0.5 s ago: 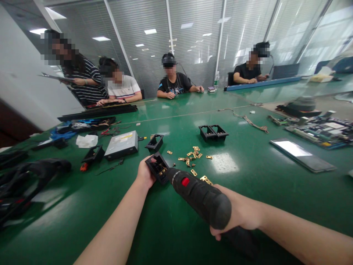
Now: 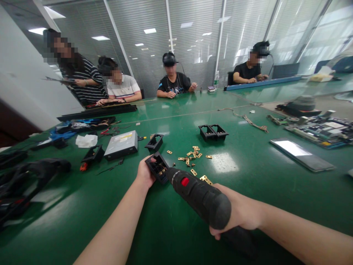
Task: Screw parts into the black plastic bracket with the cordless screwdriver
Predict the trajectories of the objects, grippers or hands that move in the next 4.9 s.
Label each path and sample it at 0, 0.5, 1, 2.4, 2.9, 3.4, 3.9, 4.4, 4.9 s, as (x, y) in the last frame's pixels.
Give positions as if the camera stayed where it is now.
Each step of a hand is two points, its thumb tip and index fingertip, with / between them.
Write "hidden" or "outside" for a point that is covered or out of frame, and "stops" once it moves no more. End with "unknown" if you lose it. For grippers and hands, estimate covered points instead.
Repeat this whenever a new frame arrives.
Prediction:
left hand: (156, 160)/(159, 157) (156, 160)/(158, 157) (156, 160)/(158, 157) (148, 150)/(155, 154) (153, 153)/(160, 154) (153, 155)/(157, 153) (155, 159)/(157, 153) stops
right hand: (216, 252)/(204, 219) (215, 250)/(206, 219) (216, 247)/(208, 219) (214, 241)/(200, 215) (211, 237)/(204, 216) (211, 238)/(202, 216) (208, 234)/(204, 219) stops

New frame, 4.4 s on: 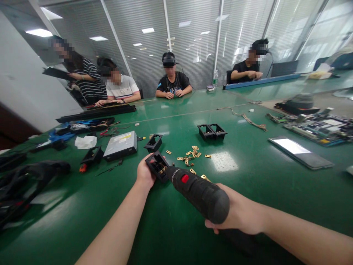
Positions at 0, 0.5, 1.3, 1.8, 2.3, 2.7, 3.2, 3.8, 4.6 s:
right hand: (206, 233)/(205, 217) (206, 234)/(204, 218) (205, 236)/(204, 218) (206, 237)/(203, 214) (206, 239)/(203, 217) (206, 241)/(199, 215) (206, 242)/(199, 217) (207, 244)/(198, 216) (208, 245)/(199, 215)

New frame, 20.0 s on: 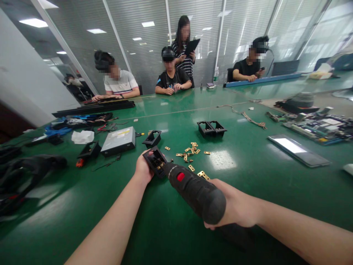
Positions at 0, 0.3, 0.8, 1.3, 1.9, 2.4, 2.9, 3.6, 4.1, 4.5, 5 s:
right hand: (207, 238)/(198, 212) (208, 240)/(198, 211) (207, 238)/(201, 213) (208, 241)/(198, 212) (208, 236)/(198, 208) (208, 237)/(198, 209) (209, 238)/(204, 216) (210, 239)/(202, 213) (209, 240)/(205, 216) (209, 240)/(204, 216) (209, 245)/(201, 214)

